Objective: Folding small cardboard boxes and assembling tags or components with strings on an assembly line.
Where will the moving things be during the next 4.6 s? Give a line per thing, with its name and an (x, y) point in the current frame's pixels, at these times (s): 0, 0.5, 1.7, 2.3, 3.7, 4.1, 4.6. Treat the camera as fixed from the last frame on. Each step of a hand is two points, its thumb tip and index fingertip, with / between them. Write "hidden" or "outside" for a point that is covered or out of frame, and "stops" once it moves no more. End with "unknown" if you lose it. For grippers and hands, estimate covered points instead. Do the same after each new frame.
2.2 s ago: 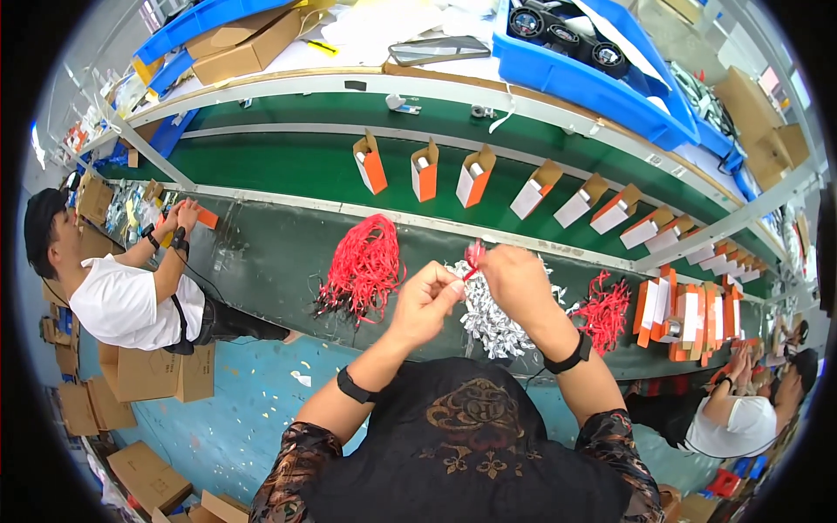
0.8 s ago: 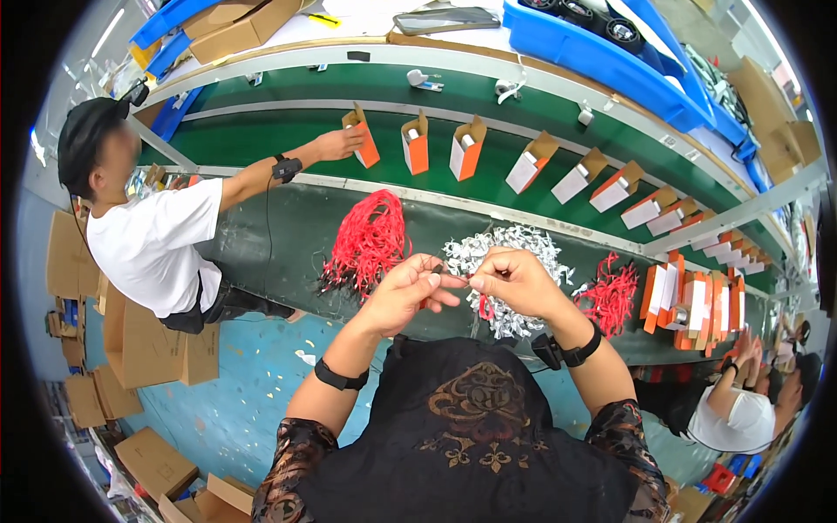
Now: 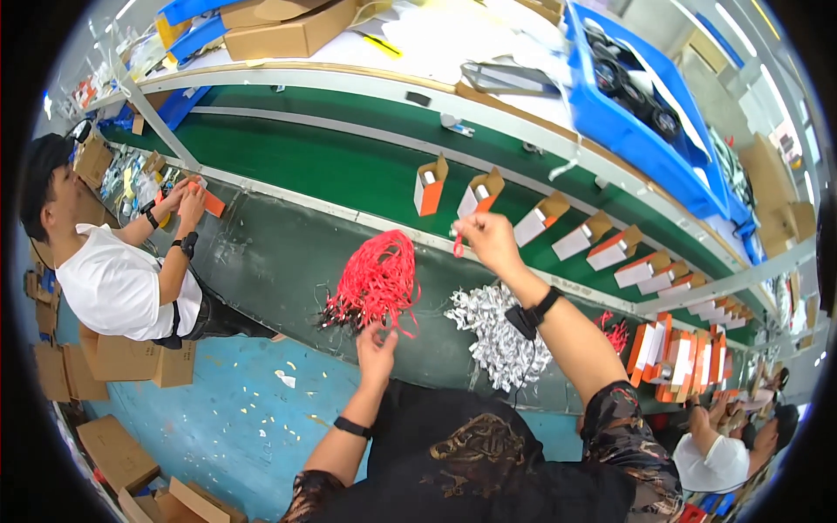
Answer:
red lanyard: hidden hidden hidden (360, 276) (446, 331) (437, 348) (433, 333)
left hand: (392, 335)/(377, 324) (370, 345)/(367, 339) (377, 280)/(367, 282) (336, 262)/(346, 266) (431, 344)/(440, 315) (431, 352)/(432, 347) (426, 334)/(429, 324)
right hand: (455, 224)/(456, 231) (423, 173)/(430, 174) (470, 299)/(473, 298) (520, 350)/(522, 349) (451, 346)/(457, 347) (510, 355)/(512, 350) (533, 327)/(538, 321)

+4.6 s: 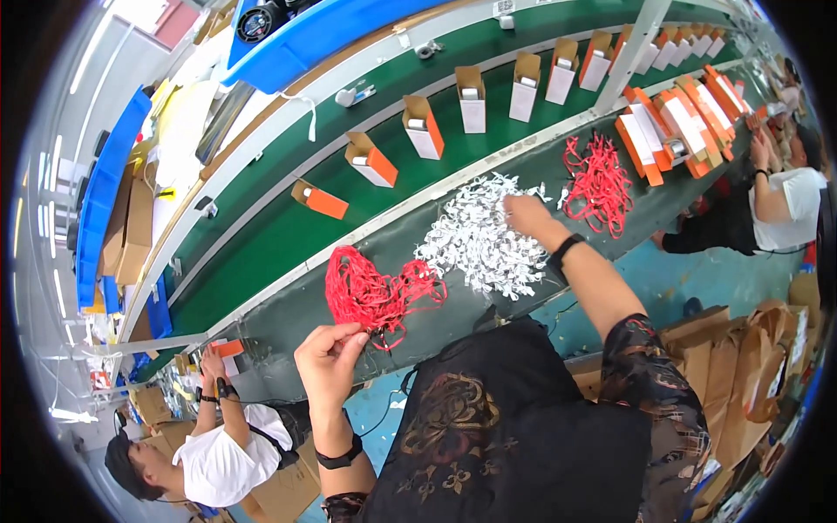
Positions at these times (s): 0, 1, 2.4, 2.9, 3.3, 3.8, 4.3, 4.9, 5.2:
red lanyard: (365, 332) (397, 307) (288, 236) hidden hidden hidden hidden hidden hidden
small white coiled cable: hidden (381, 320) (290, 228) hidden hidden hidden hidden hidden hidden
left hand: (361, 337)/(354, 329) (405, 301)/(414, 291) (287, 237)/(288, 230) (294, 218)/(290, 220) (294, 226)/(291, 217) (381, 288)/(382, 284) (416, 303)/(412, 302) (215, 318)/(218, 314) (239, 298)/(245, 294)
right hand: (508, 218)/(508, 209) (393, 316)/(397, 309) (306, 241)/(288, 226) (434, 274)/(426, 255) (452, 301)/(450, 291) (475, 297)/(479, 295) (523, 269)/(527, 266) (520, 236)/(525, 231) (486, 231)/(491, 222)

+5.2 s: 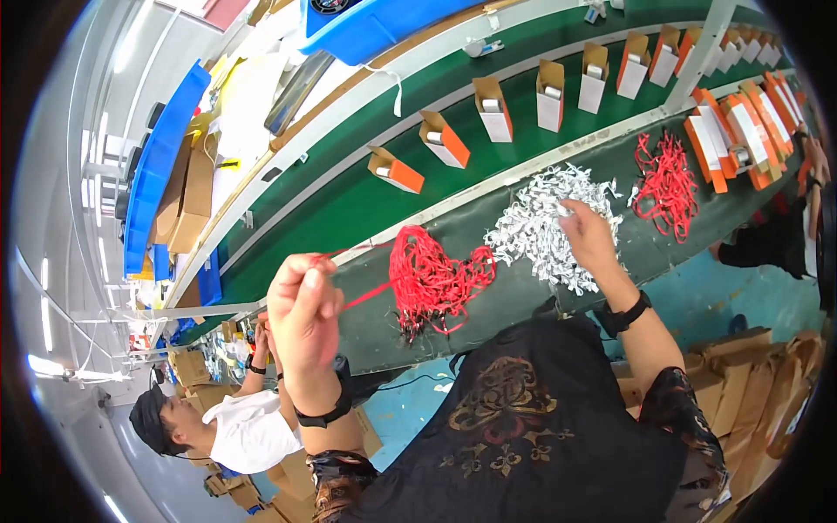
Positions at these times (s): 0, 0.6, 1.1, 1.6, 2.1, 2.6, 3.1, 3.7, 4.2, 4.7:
red lanyard: (351, 281) (394, 290) (445, 277) (455, 317) (414, 284) (364, 240) hidden hidden hidden hidden
small white coiled cable: hidden (429, 293) (439, 295) (467, 354) (408, 271) (370, 237) hidden hidden hidden hidden
left hand: (311, 273)/(317, 268) (345, 261)/(356, 259) (435, 272)/(446, 273) (438, 290)/(435, 290) (407, 273)/(408, 267) (376, 247)/(356, 238) (421, 291)/(407, 278) (436, 278)/(433, 273) (485, 276)/(482, 264) (476, 279)/(472, 272)
right hand: (561, 222)/(566, 214) (437, 317)/(441, 294) (457, 300)/(453, 281) (486, 336)/(480, 334) (407, 280)/(404, 273) (383, 237)/(380, 233) (379, 179)/(379, 172) (362, 193)/(359, 189) (606, 297)/(608, 290) (596, 277)/(597, 270)

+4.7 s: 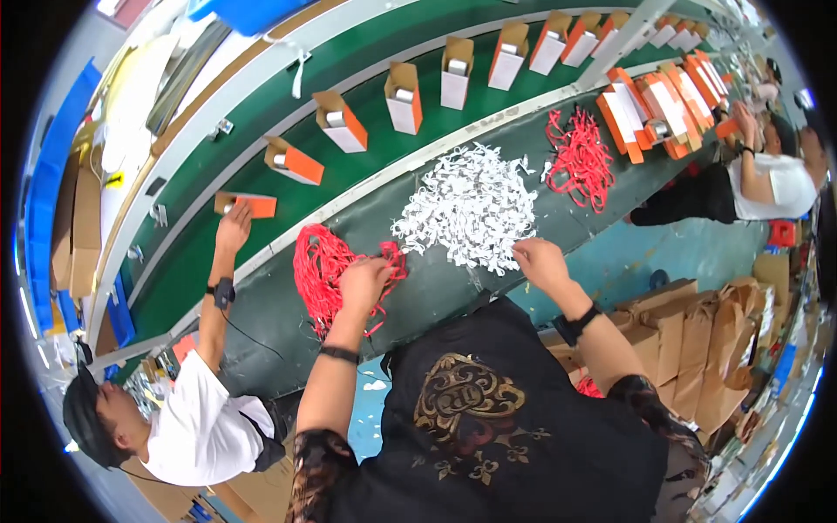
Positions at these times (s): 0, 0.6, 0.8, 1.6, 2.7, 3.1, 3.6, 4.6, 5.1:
red lanyard: hidden (292, 324) (314, 325) (358, 290) (401, 252) (402, 264) (381, 282) (254, 295) (240, 267)
small white coiled cable: hidden hidden (404, 231) (352, 246) (411, 207) (408, 200) (343, 256) (236, 293) (231, 264)
left hand: (390, 273)/(384, 266) (267, 330)/(248, 327) (291, 324)/(265, 324) (344, 302)/(344, 285) (368, 277)/(390, 294) (377, 303)/(389, 315) (390, 313)/(406, 325) (266, 307)/(271, 305) (247, 286)/(248, 273)
right hand: (517, 255)/(517, 247) (484, 221)/(487, 214) (412, 244)/(414, 238) (380, 297)/(359, 263) (455, 221)/(457, 215) (431, 226)/(430, 222) (377, 250)/(370, 242) (252, 291)/(253, 292) (244, 265)/(244, 262)

